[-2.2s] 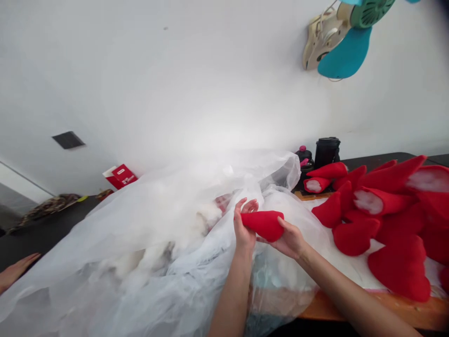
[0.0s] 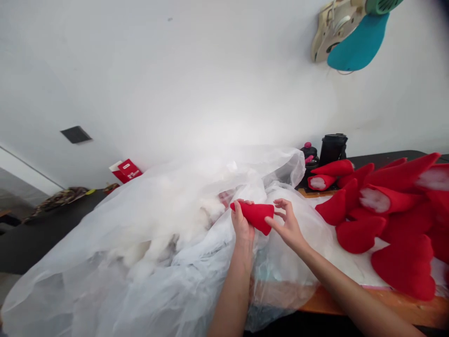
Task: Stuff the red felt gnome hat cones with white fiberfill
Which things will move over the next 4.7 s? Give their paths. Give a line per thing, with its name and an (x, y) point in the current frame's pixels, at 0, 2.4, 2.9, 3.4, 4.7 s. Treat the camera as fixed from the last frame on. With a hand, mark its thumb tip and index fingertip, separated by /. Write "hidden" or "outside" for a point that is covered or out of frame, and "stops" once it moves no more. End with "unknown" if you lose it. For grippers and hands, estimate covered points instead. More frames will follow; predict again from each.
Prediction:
red felt gnome hat cone: (255, 215) (281, 215) (280, 216) (279, 217) (343, 168)
left hand: (236, 201)/(245, 203) (284, 222)/(282, 212) unknown

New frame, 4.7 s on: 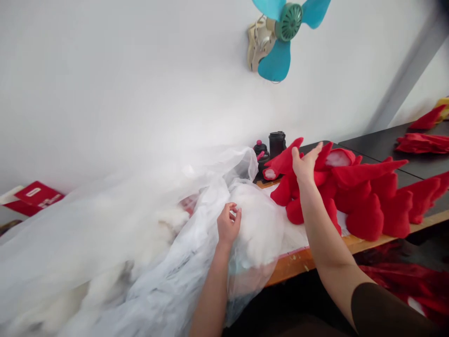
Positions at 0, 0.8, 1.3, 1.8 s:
red felt gnome hat cone: (283, 161) (255, 183) stops
large translucent plastic bag of fiberfill: (140, 248) (112, 278) (112, 269) (113, 266)
tuft of white fiberfill: hidden (227, 217) (206, 219) (206, 219)
left hand: (239, 209)/(236, 206) (221, 223)/(224, 218) (205, 224)/(204, 219) (206, 226)/(207, 216)
right hand: (294, 148)/(315, 139) (238, 218)/(235, 212) (230, 236)/(223, 229) (242, 205)/(244, 191)

